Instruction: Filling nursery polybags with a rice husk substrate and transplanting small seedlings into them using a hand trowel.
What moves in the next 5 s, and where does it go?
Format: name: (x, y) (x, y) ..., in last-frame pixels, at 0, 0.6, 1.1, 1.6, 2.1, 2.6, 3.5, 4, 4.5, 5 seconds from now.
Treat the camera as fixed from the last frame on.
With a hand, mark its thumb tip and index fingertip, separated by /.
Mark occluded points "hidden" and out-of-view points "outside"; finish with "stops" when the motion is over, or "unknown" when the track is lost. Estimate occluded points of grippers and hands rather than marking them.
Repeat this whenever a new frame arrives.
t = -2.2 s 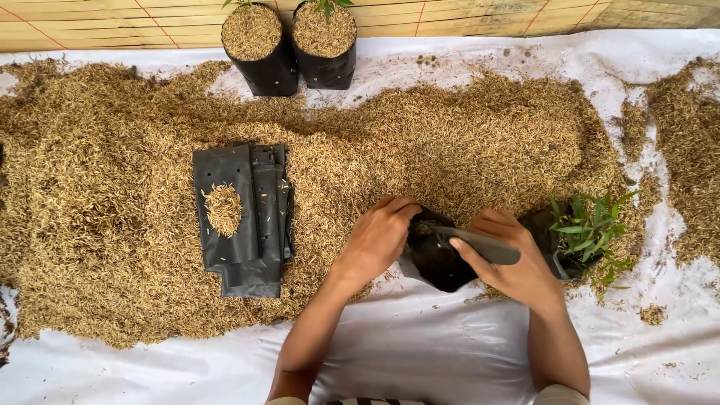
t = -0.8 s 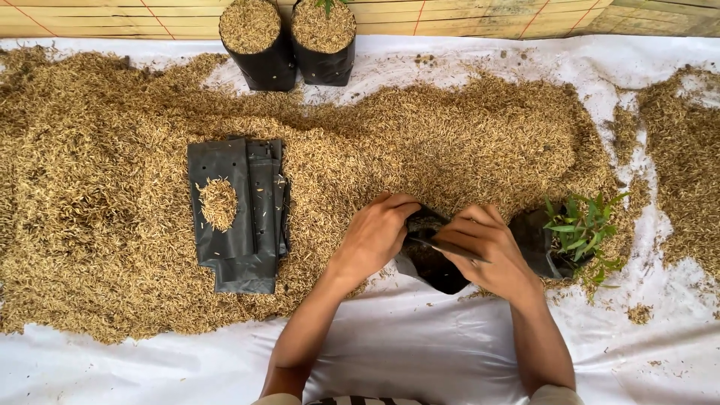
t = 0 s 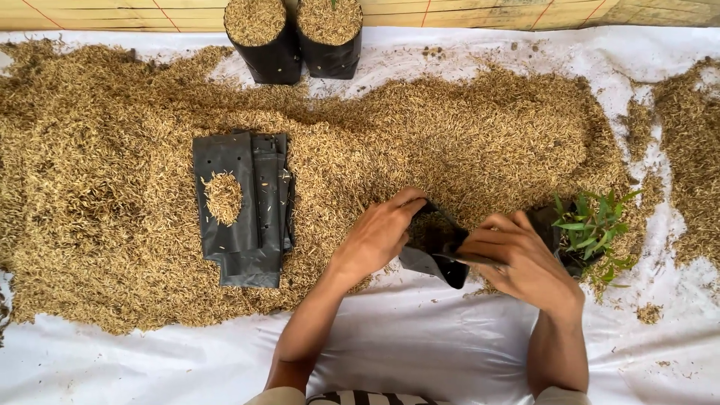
dark hand trowel: (457, 256) (452, 254) (455, 233) (445, 240) (447, 256) (463, 265) (488, 189) (469, 188) (465, 181) (475, 174)
left hand: (392, 227)/(421, 200) (393, 229)/(423, 200) (393, 232)/(422, 204) (394, 231)/(421, 205) (396, 229)/(419, 207) (398, 230)/(419, 207) (387, 236)/(415, 214) (393, 226)/(417, 209) (403, 228)/(414, 225) (404, 226)/(417, 218)
right hand: (466, 263)/(460, 261) (463, 256)/(458, 257) (461, 237)/(461, 234) (449, 239)/(442, 239) (447, 248)/(438, 250) (467, 263)/(458, 266) (506, 213)/(514, 194) (475, 203)/(483, 190) (471, 196)/(473, 182) (493, 191)/(491, 177)

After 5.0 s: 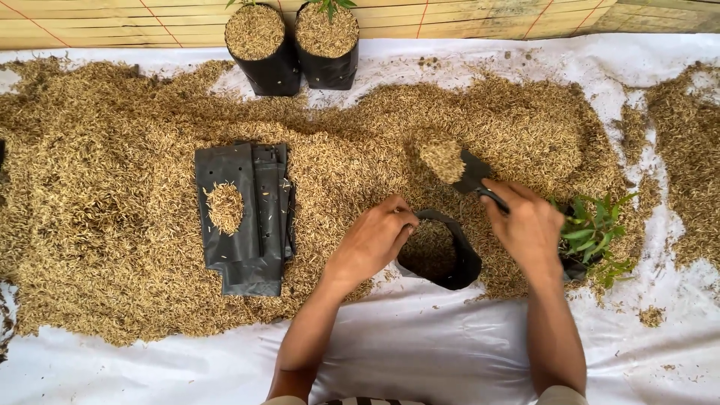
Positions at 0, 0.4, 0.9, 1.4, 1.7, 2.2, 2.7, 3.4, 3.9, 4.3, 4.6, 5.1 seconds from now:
dark hand trowel: (472, 178) (510, 234) (505, 227) (509, 160) (468, 161) (460, 165) (484, 176) (492, 240) (471, 93) (453, 42) (430, 64) (455, 77)
left hand: (402, 230)/(415, 223) (399, 229)/(415, 210) (396, 232)/(411, 211) (400, 233)/(415, 216) (400, 232)/(415, 215) (398, 231)/(416, 215) (403, 231)/(417, 216) (398, 226)/(412, 212) (402, 224)/(412, 211) (400, 219)/(410, 207) stops
right hand: (490, 195)/(488, 181) (543, 257)/(539, 229) (546, 259)/(544, 235) (526, 184)/(526, 163) (493, 183)/(486, 164) (475, 184)/(473, 167) (510, 196)/(506, 179) (533, 264)/(528, 238) (507, 116)/(512, 114) (476, 56)/(481, 44) (457, 70)/(453, 62) (486, 78)/(484, 59)

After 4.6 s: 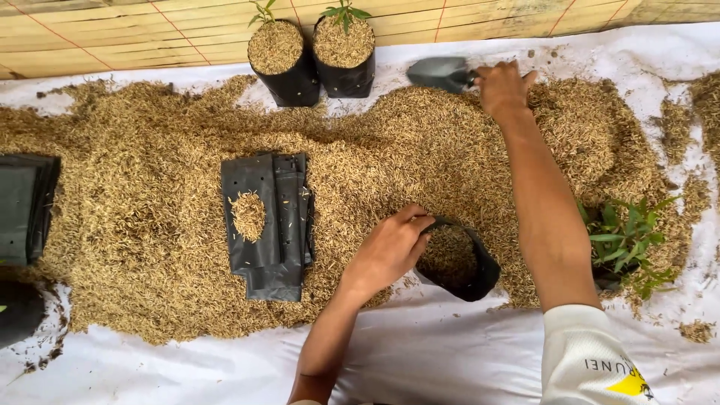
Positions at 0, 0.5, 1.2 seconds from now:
dark hand trowel: (452, 75) (478, 88) (459, 102)
right hand: (480, 81)/(477, 72) (510, 89)/(509, 69) (483, 103)/(483, 99)

